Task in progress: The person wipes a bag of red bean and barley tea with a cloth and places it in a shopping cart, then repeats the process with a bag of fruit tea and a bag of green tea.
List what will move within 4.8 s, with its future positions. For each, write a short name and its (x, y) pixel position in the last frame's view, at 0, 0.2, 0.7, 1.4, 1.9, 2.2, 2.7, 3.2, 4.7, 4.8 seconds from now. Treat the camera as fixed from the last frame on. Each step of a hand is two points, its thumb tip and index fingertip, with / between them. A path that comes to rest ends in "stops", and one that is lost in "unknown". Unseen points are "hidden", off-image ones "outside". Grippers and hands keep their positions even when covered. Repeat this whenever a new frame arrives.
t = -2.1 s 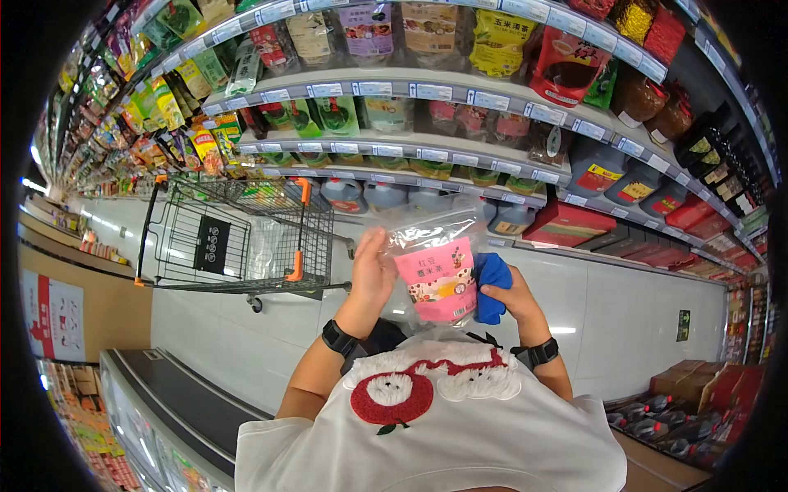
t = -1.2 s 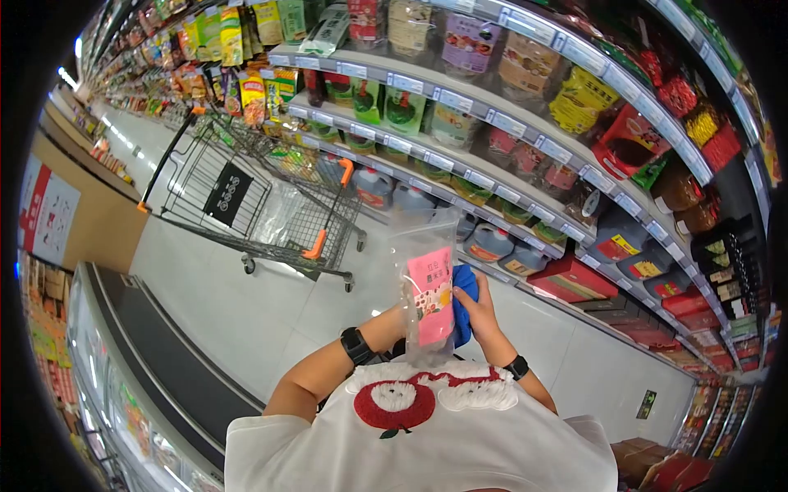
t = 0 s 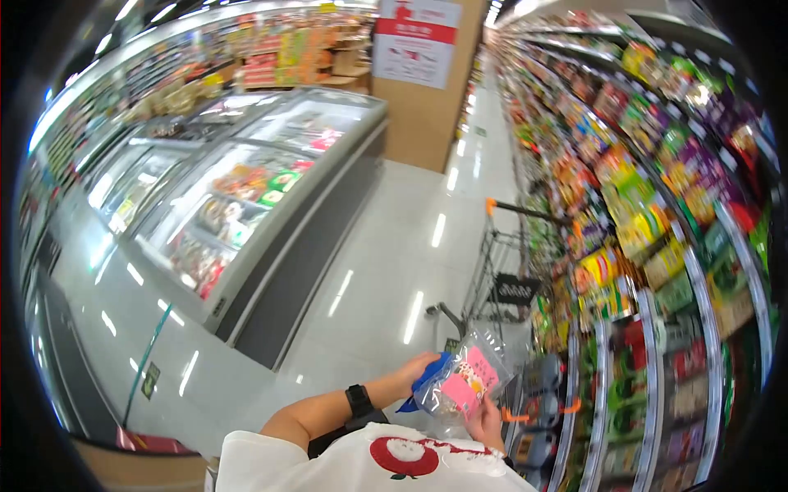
clear tea pouch with pink label: (469, 376) (443, 356) (436, 355) (559, 342) (592, 365) (583, 372) (589, 377) (586, 375) (578, 387) (579, 388)
blue cleaning cloth: (425, 380) (402, 361) (395, 292) (533, 342) (580, 372) (584, 360) (576, 368) (578, 362) (582, 353) (571, 361)
left hand: (441, 354)/(450, 359) (407, 338)/(413, 341) (434, 324)/(430, 311) (538, 339)/(535, 328) (567, 403)/(574, 396) (584, 370)/(590, 361) (572, 380)/(583, 363) (576, 369)/(586, 359) (580, 370)/(590, 362) (571, 372)/(578, 364)
right hand: (488, 390)/(476, 378) (460, 369)/(449, 359) (445, 367)/(447, 349) (566, 362)/(568, 351) (604, 381)/(594, 370) (597, 384)/(588, 374) (601, 390)/(595, 380) (601, 391)/(592, 381) (593, 395)/(582, 391) (595, 398)/(586, 392)

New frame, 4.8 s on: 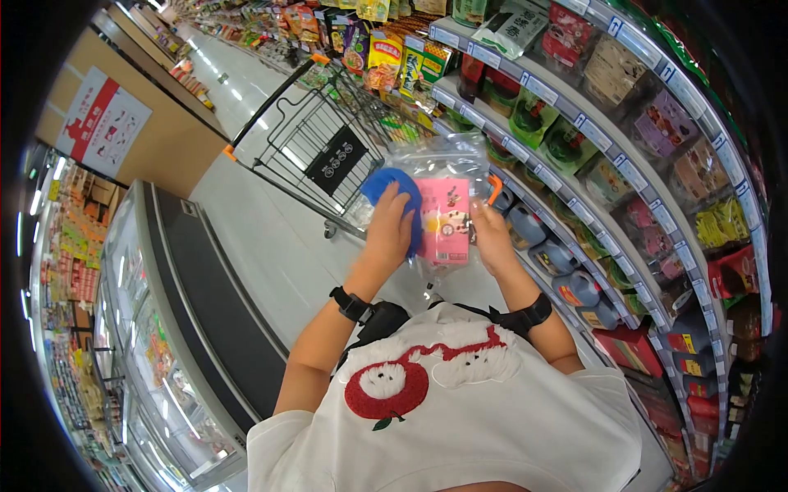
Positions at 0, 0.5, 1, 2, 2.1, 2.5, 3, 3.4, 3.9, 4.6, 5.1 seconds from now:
clear tea pouch with pink label: (442, 213) (463, 201) (462, 212) (479, 196) (480, 197) (477, 198) (501, 245) (529, 253) (503, 254) (518, 283) (535, 299)
blue cleaning cloth: (395, 204) (413, 240) (416, 247) (443, 256) (446, 260) (457, 274) (473, 238) (480, 257) (448, 257) (456, 267) (474, 275)
left hand: (410, 213)/(406, 197) (417, 234)/(416, 216) (425, 235)/(423, 220) (446, 259)/(446, 228) (448, 263)/(451, 234) (452, 270)/(461, 245) (476, 235)/(470, 214) (483, 243)/(489, 242) (455, 247)/(466, 254) (460, 259)/(467, 269) (479, 263)/(485, 275)
right hand: (473, 204)/(459, 203) (501, 192)/(484, 185) (501, 200)/(483, 195) (456, 227)/(494, 179) (460, 229)/(493, 178) (492, 228)/(455, 208) (528, 228)/(487, 223) (562, 248)/(529, 228) (627, 342)/(644, 315) unknown

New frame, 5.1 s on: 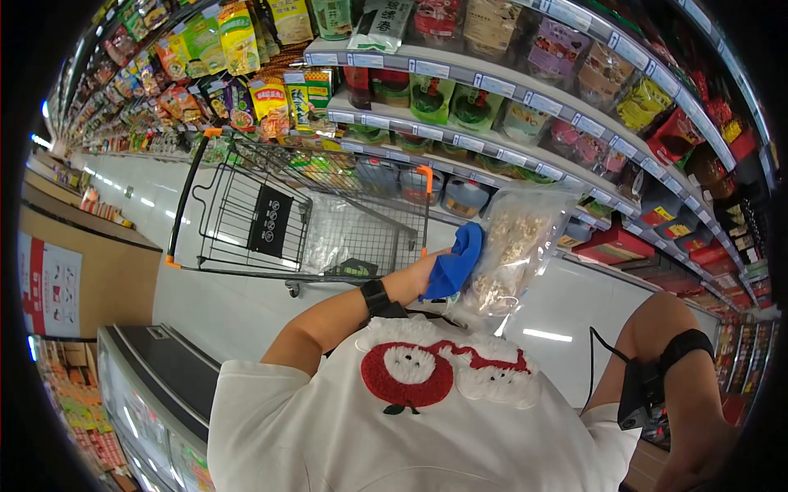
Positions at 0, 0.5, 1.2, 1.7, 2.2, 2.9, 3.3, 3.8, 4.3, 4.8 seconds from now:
clear tea pouch with pink label: (516, 253) (515, 252) (495, 183) (507, 186) (479, 203) (467, 211) (472, 245) (476, 237) (481, 203) (481, 185)
blue cleaning cloth: (453, 262) (456, 261) (441, 217) (461, 220) (426, 178) (402, 170) (439, 206) (436, 206) (416, 192) (445, 213)
left hand: (452, 249)/(463, 256) (456, 251)/(467, 256) (444, 218)/(443, 190) (462, 220)/(454, 194) (418, 172)/(411, 158) (398, 175)/(377, 161) (436, 212)/(425, 181) (429, 213)/(422, 186) (410, 193)/(395, 176) (444, 213)/(436, 201)

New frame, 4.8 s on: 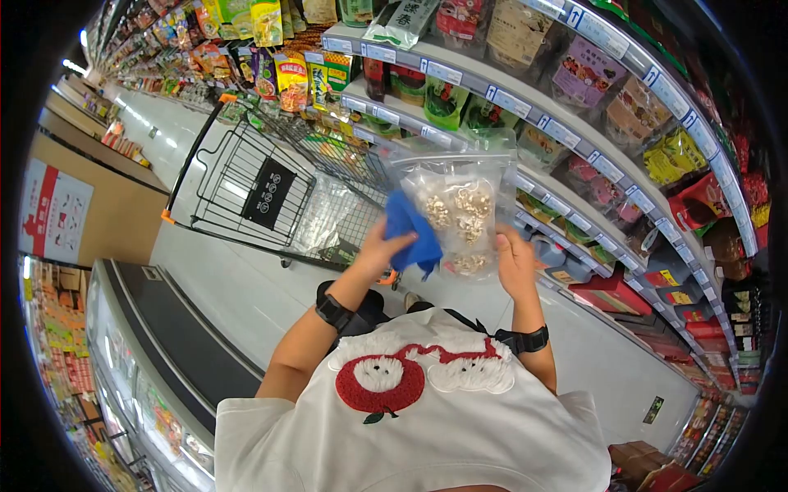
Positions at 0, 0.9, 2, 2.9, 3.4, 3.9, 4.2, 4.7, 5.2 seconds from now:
clear tea pouch with pink label: (456, 212) (479, 181) (451, 184) (394, 218) (403, 224) (357, 223) (349, 210) (372, 231) (378, 231)
blue cleaning cloth: (411, 232) (423, 257) (407, 254) (381, 270) (357, 243) (315, 224) (322, 200) (353, 227) (352, 232)
left hand: (409, 233)/(407, 217) (418, 250)/(428, 240) (410, 243)/(419, 239) (367, 237)/(392, 233) (357, 225)/(379, 224) (327, 235)/(321, 227) (323, 214)/(318, 207) (350, 236)/(346, 230) (354, 239)/(355, 240)
right hand: (499, 236)/(492, 230) (499, 224)/(492, 213) (471, 231)/(469, 217) (435, 229)/(424, 227) (435, 236)/(425, 237) (377, 231)/(378, 238) (362, 224)/(365, 226) (383, 233)/(399, 236) (381, 240)/(398, 250)

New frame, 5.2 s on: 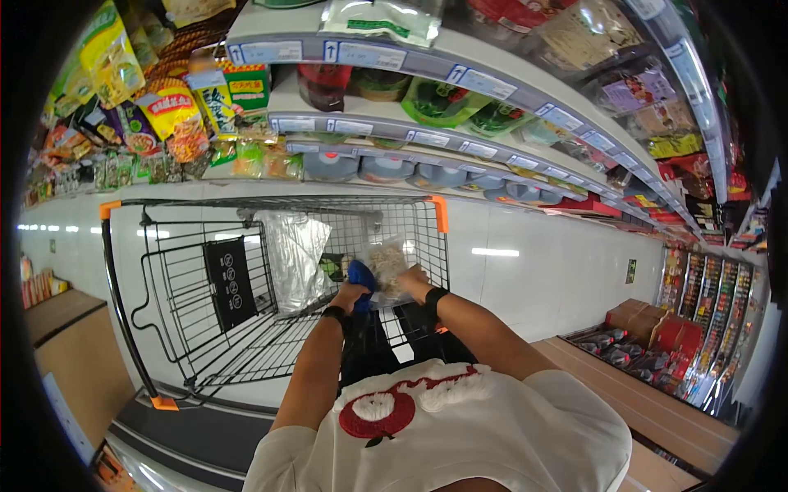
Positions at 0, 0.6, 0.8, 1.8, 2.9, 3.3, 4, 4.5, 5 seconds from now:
blue cleaning cloth: (359, 279) (373, 268) (451, 268) (537, 185) (723, 318) (728, 317) (736, 315) (571, 207) (538, 230)
clear tea pouch with pale green label: (549, 134) (549, 134) (549, 134) (549, 134) (549, 134) (549, 134) (562, 149) (583, 165) (596, 217)
left hand: (370, 288)/(368, 286) (377, 264)/(374, 259) (450, 266)/(448, 258) (547, 165)/(527, 141) (724, 346)/(732, 335) (729, 355)/(731, 362) (737, 327)/(741, 329) (587, 200)/(571, 193) (546, 215)/(530, 209)
right hand: (397, 273)/(415, 272) (418, 291)/(409, 285) (487, 300)/(478, 294) (556, 196)/(554, 187) (570, 149)/(568, 143) (568, 148)/(565, 140) (575, 148)/(572, 142) (590, 165)/(590, 164) (598, 225)/(599, 225)

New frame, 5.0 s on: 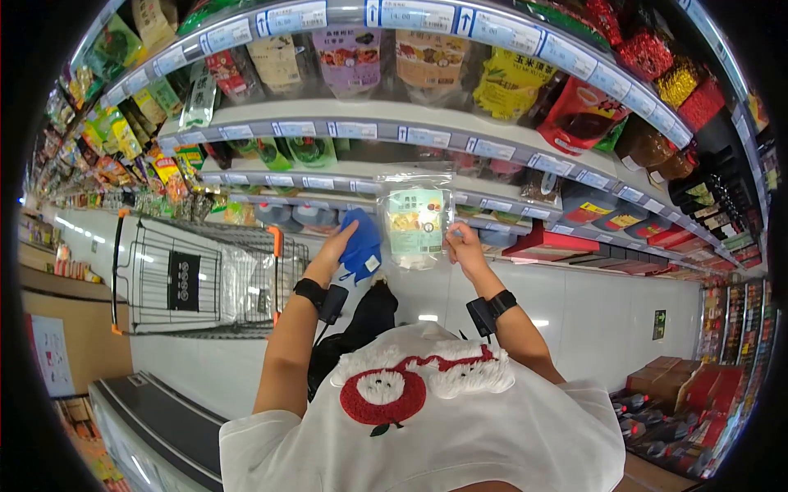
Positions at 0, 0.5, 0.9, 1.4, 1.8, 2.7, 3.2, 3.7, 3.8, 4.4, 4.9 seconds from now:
blue cleaning cloth: (361, 246) (343, 309) (242, 332) (254, 351) (224, 345) (258, 329) (311, 339) (335, 356) (311, 329) (294, 339) (230, 296)
clear tea pouch with pale green label: (415, 219) (399, 337) (268, 416) (222, 420) (237, 411) (252, 412) (284, 389) (292, 379) (289, 393) (224, 381) (183, 440)
left hand: (355, 227)/(357, 227) (359, 307)/(352, 279) (245, 331)/(223, 315) (278, 366)/(250, 345) (242, 351)/(210, 337) (275, 341)/(250, 324) (318, 357)/(303, 335) (344, 371)/(335, 348) (321, 349)/(305, 327) (306, 356)/(292, 333) (241, 311)/(217, 287)
right hand: (447, 234)/(447, 234) (427, 304)/(413, 274) (345, 357)/(324, 312) (305, 363)/(294, 319) (306, 376)/(292, 331) (328, 381)/(320, 344) (348, 374)/(348, 340) (354, 369)/(355, 343) (345, 378)/(344, 347) (328, 356)/(319, 327) (323, 343)/(316, 300)

